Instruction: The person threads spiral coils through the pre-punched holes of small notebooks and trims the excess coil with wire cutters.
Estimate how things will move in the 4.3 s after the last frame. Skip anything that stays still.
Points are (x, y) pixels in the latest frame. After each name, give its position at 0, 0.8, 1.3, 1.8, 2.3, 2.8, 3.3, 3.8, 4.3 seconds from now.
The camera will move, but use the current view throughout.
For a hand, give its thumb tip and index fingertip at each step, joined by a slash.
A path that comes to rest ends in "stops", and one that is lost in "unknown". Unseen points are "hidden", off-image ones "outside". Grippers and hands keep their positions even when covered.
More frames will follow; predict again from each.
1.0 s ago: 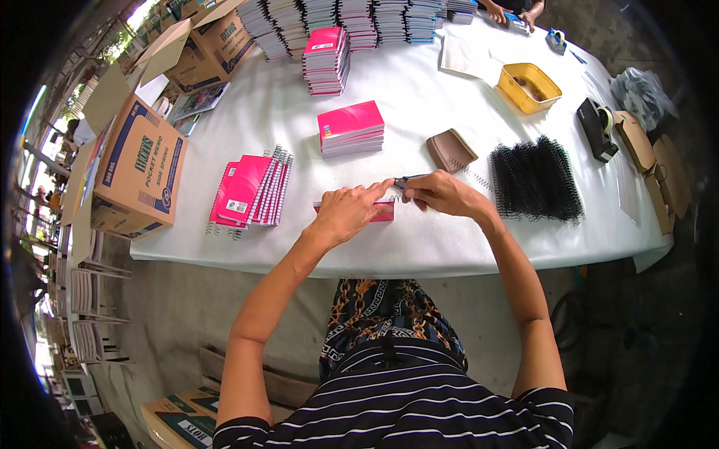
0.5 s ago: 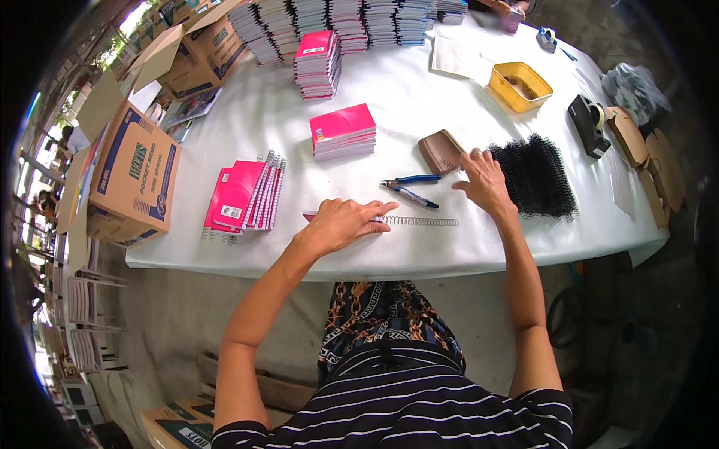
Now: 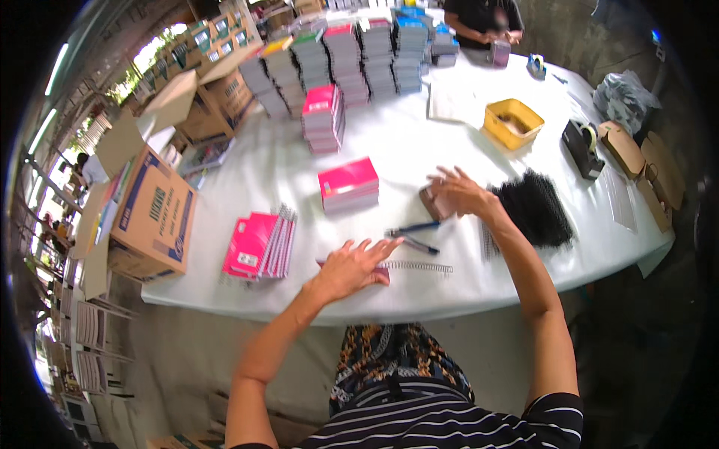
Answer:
pink pocket notebook: (353, 269) (361, 267) (361, 265) (363, 259) (371, 257) (376, 255) (382, 256) (371, 248) (361, 227)
blue-handled wire cutters: (410, 236) (410, 236) (410, 236) (410, 236) (410, 236) (410, 236) (410, 236) (411, 231) (369, 262)
curved brown pad: (438, 202) (401, 241) (393, 246) (379, 243) (377, 235) (384, 229) (402, 208) (436, 197) (436, 197)
black spiral coil: (413, 266) (410, 259) (409, 259) (395, 257) (373, 248) (378, 247) (381, 248) (372, 231) (363, 224)
left hand: (389, 275)/(404, 241) (374, 269)/(371, 220) (368, 267)/(363, 219) (367, 266)/(358, 216) (364, 257)/(337, 215) (366, 254)/(339, 216) (363, 253)/(358, 226) (356, 242)/(356, 227) (360, 245)/(349, 216)
right hand: (459, 213)/(433, 194) (404, 245)/(383, 236) (397, 249)/(378, 240) (382, 249)/(377, 239) (384, 237)/(373, 231) (387, 225)/(374, 225) (404, 213)/(397, 206) (419, 240)/(417, 219) (375, 271)/(371, 248)

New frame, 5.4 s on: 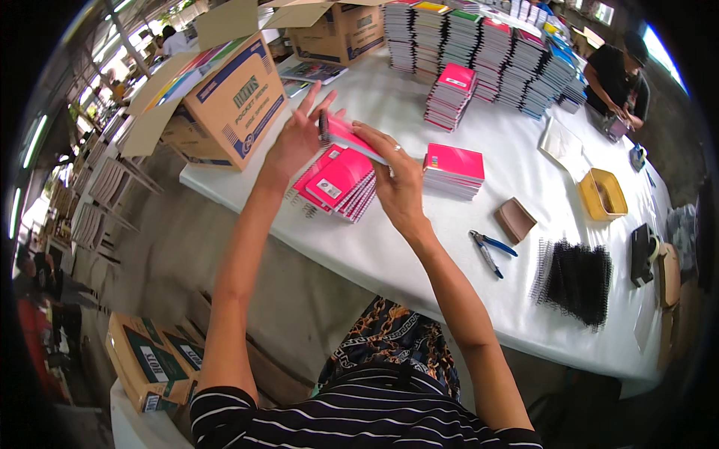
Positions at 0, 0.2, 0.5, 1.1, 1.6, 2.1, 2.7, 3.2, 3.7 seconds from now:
pink pocket notebook: (353, 138) (330, 173) (346, 179) (339, 178) (332, 178) stops
black spiral coil: (351, 147) (343, 152) (334, 158) (320, 168) (353, 187) stops
pile of pink spiral-bound notebooks: (338, 182) (338, 182) (342, 196) (346, 191) (339, 187) stops
pink pocket notebook: (455, 162) (455, 162) (455, 162) (455, 162) (455, 162) (444, 159) (453, 168) (432, 244) (426, 250)
left hand: (292, 110)/(319, 84) (317, 147)/(323, 144) (338, 149)/(353, 164) (326, 222)/(341, 179) (302, 146)/(299, 135) (310, 133)/(309, 130) (427, 178)/(396, 135) (433, 242)/(420, 180) (448, 260)/(471, 242)
right hand: (362, 159)/(357, 131) (336, 206)/(331, 181) (358, 174)/(376, 167) (352, 140)/(365, 135) (381, 155)/(390, 156) (425, 152)/(460, 145) (471, 168)/(477, 164) (441, 251)/(446, 250) (538, 242)/(542, 244)

